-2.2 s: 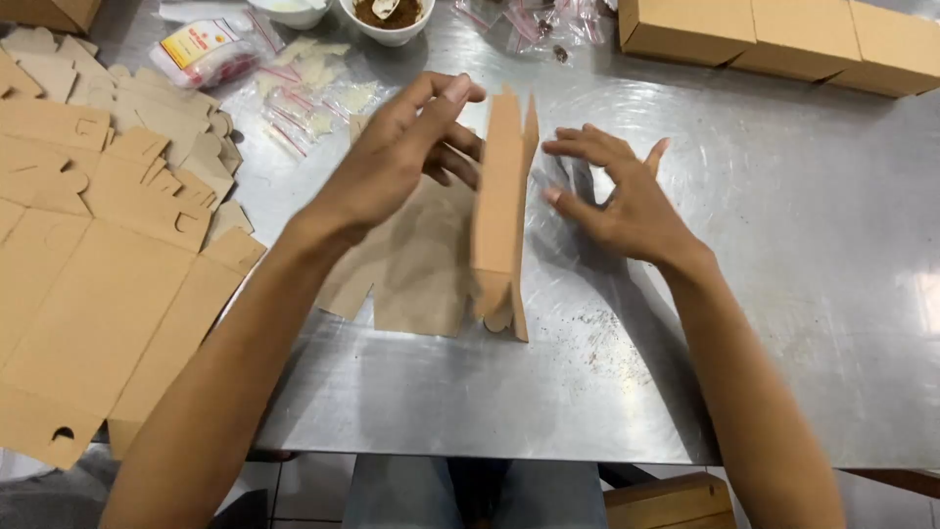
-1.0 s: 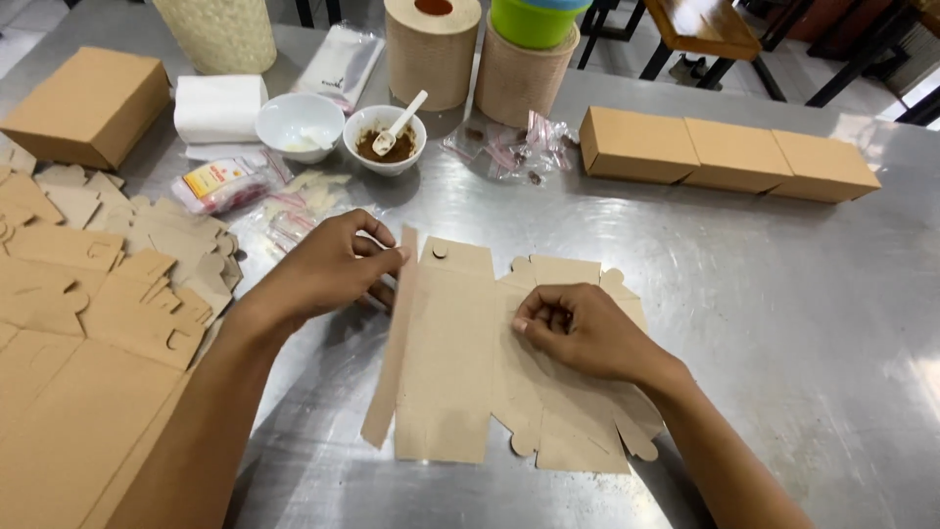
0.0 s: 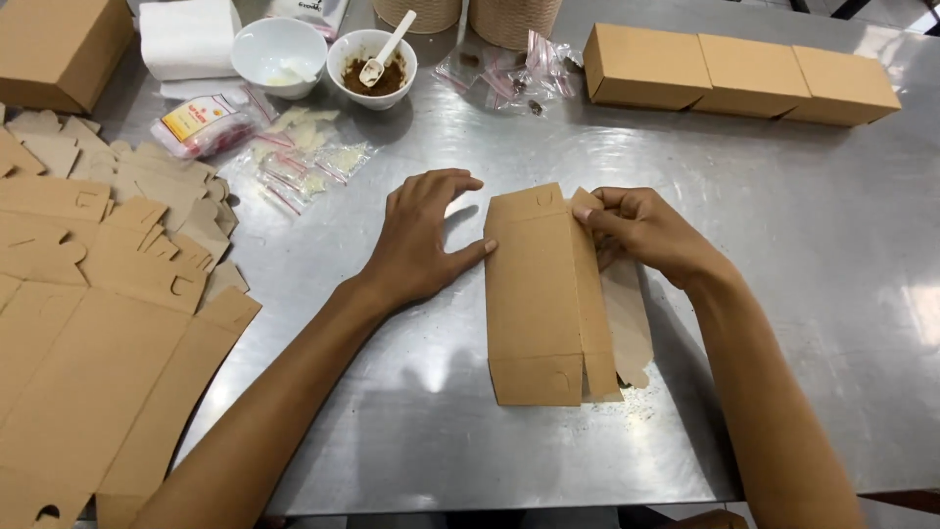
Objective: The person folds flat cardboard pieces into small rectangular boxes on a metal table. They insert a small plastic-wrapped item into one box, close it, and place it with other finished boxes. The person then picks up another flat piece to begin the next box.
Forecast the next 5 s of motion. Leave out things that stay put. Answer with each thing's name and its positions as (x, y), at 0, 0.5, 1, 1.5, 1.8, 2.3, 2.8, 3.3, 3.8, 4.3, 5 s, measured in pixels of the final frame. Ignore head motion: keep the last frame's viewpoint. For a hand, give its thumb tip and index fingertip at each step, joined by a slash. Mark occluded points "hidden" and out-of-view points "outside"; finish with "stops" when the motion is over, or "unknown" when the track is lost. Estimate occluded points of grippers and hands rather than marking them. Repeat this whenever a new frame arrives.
brown cardboard box blank: (552, 298) (553, 297) (553, 299) (555, 299) (554, 298) (554, 298) (554, 298) (558, 298) (556, 293) (573, 305) (524, 290)
left hand: (490, 245)/(480, 189) (484, 238)/(475, 180) (493, 302)/(486, 181) (501, 366)/(504, 204) (501, 329)/(498, 191) (483, 257)/(471, 172) (487, 278)/(481, 178) (501, 337)/(486, 195) (488, 276)/(446, 181) (391, 223)/(379, 190) (595, 407)/(592, 363)
right hand: (579, 214)/(575, 230) (587, 222)/(583, 204) (584, 224)/(580, 205) (585, 225)/(579, 205) (583, 225)/(578, 206) (583, 225)/(580, 206) (592, 218)/(587, 195) (599, 243)/(587, 188) (602, 256)/(593, 143) (611, 201)/(576, 147) (637, 183)/(595, 169)

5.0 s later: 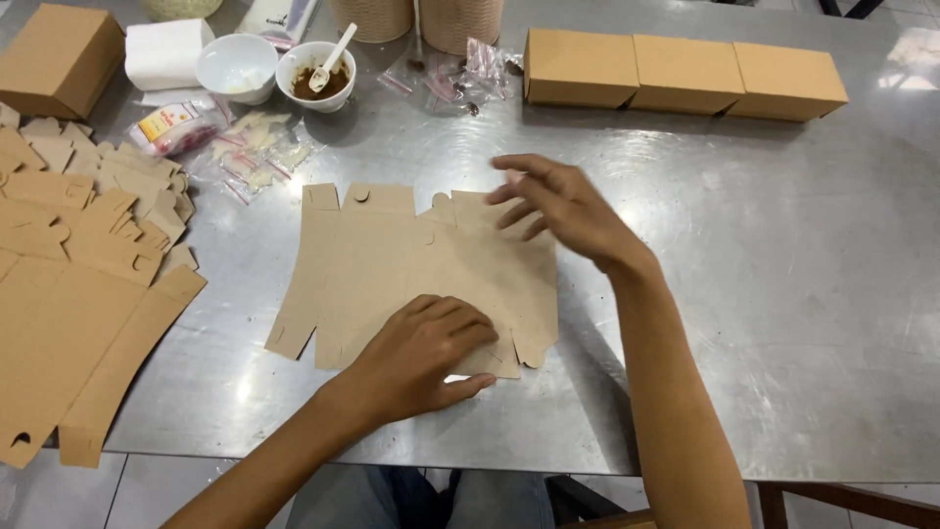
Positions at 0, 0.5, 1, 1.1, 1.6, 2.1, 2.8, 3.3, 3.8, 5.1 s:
brown cardboard box blank: (426, 272) (416, 248) (387, 202) (386, 203) (376, 203) (379, 206) (377, 204) (377, 203) (378, 204) (430, 222)
left hand: (485, 379)/(489, 340) (473, 274)/(481, 265) (455, 204)/(468, 203) (457, 209)/(468, 206) (459, 207)/(466, 202) (458, 207)/(470, 201) (464, 211)/(473, 202) (466, 212)/(472, 201) (467, 217)/(470, 204) (503, 283)/(507, 285)
right hand: (508, 174)/(491, 163) (596, 186)/(567, 167) (503, 204)/(500, 146) (490, 203)/(488, 164) (487, 192)/(482, 191) (491, 195)/(489, 197) (481, 199)/(482, 156) (484, 199)/(488, 172) (487, 205)/(476, 198) (539, 184)/(556, 152)

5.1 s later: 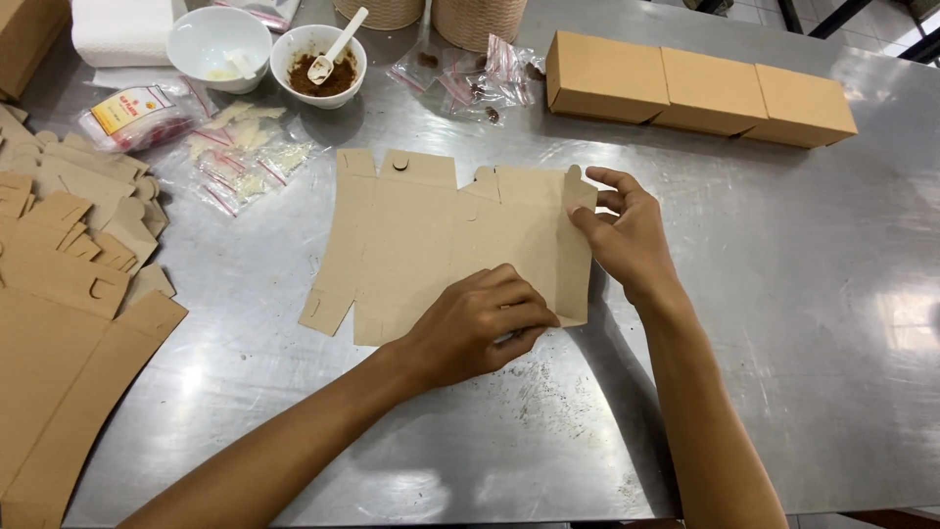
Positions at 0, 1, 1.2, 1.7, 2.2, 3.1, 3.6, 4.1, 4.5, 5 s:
brown cardboard box blank: (455, 247) (402, 228) (399, 228) (407, 221) (423, 220) (418, 222) (425, 223) (419, 216) (412, 218) (403, 221)
left hand: (542, 322)/(548, 325) (416, 182)/(487, 214) (466, 200)/(472, 233) (500, 222)/(492, 232) (505, 235)/(512, 217) (522, 235)/(509, 215) (517, 234)/(505, 196) (503, 231)/(491, 211) (522, 241)/(503, 210) (504, 257)/(485, 224)
right hand: (574, 210)/(590, 174) (550, 221)/(536, 222) (536, 224)/(519, 238) (570, 205)/(578, 192) (542, 233)/(540, 209) (530, 222)/(535, 211) (503, 253)/(536, 184) (505, 240)/(528, 184) (498, 235)/(517, 196) (485, 241)/(500, 208)

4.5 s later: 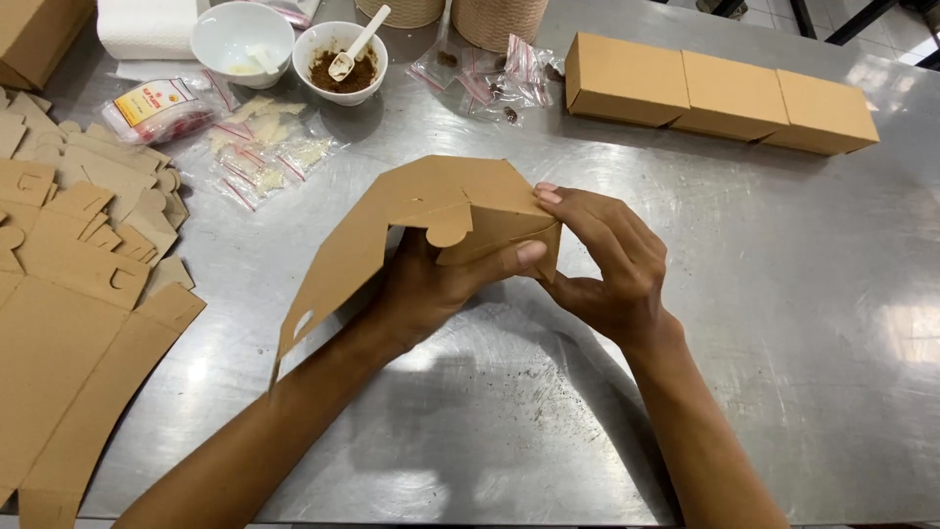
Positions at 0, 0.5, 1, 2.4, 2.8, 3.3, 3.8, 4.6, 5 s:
brown cardboard box blank: (433, 217) (423, 220) (429, 226) (452, 264) (454, 247) (442, 244) (451, 239) (447, 236) (444, 236)
left hand: (545, 243)/(525, 211) (524, 259)/(505, 225) (554, 273)/(519, 219) (542, 318)/(552, 297) (529, 246)/(524, 234) (507, 204)/(497, 205) (522, 223)/(513, 216) (523, 235)/(512, 211) (524, 239)/(513, 216)
right hand: (518, 236)/(540, 198) (504, 242)/(521, 209) (519, 257)/(527, 208) (562, 199)/(553, 250) (574, 202)/(558, 197) (520, 279)/(527, 256) (533, 243)/(548, 250) (537, 233)/(539, 225) (532, 230)/(537, 219)

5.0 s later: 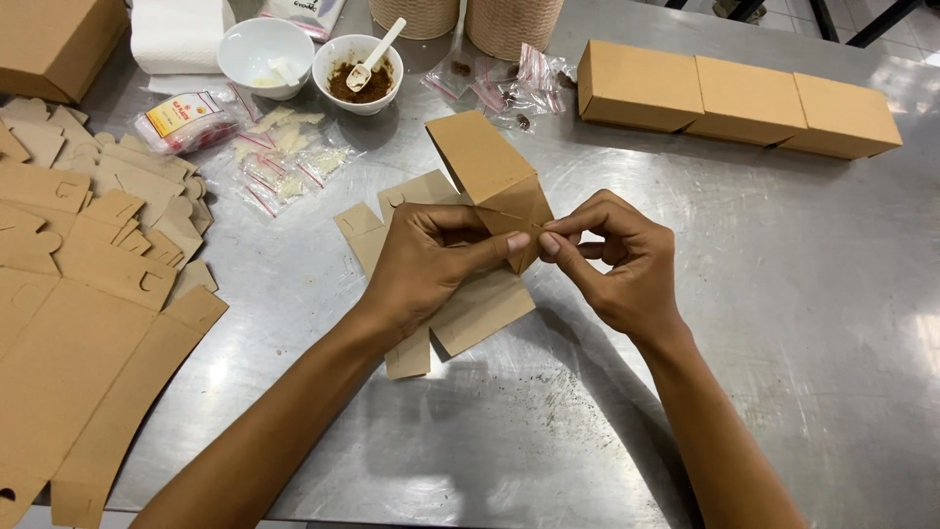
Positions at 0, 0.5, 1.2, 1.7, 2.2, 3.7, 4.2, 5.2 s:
brown cardboard box blank: (455, 242) (461, 197) (483, 184) (489, 203) (449, 178) (476, 207) (473, 205) (465, 210)
left hand: (534, 245)/(524, 223) (531, 265)/(538, 258) (517, 284)/(529, 264) (511, 213)/(518, 167) (474, 227)/(493, 197) (530, 231)/(517, 205) (530, 239)/(509, 215) (529, 242)/(514, 199)
right hand: (543, 236)/(547, 225) (613, 202)/(581, 169) (551, 244)/(605, 149) (521, 252)/(582, 180) (593, 241)/(559, 238) (554, 225)/(567, 233) (580, 220)/(576, 210) (484, 285)/(544, 194)

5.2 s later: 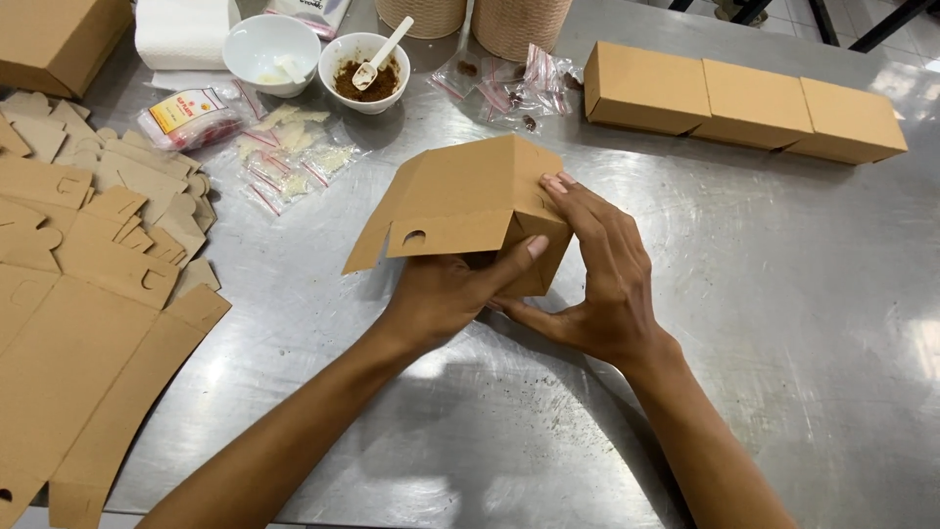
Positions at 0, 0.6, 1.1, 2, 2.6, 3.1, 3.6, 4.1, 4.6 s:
brown cardboard box blank: (473, 210) (475, 212) (445, 185) (486, 191) (481, 169) (479, 168) (480, 171) stops
left hand: (537, 243)/(522, 200) (538, 236)/(523, 193) (506, 245)/(524, 197) (461, 183)/(474, 203) (500, 202)/(493, 180) (519, 213)/(509, 198) (523, 232)/(514, 207) (531, 239)/(523, 219) (532, 236)/(524, 226)
right hand: (490, 286)/(553, 195) (490, 283)/(556, 202) (478, 309)/(522, 203) (575, 229)/(565, 220) (566, 224)/(567, 220) (554, 226)/(555, 223) (557, 221)/(559, 223) (559, 224)/(562, 225) (544, 231)/(543, 230)

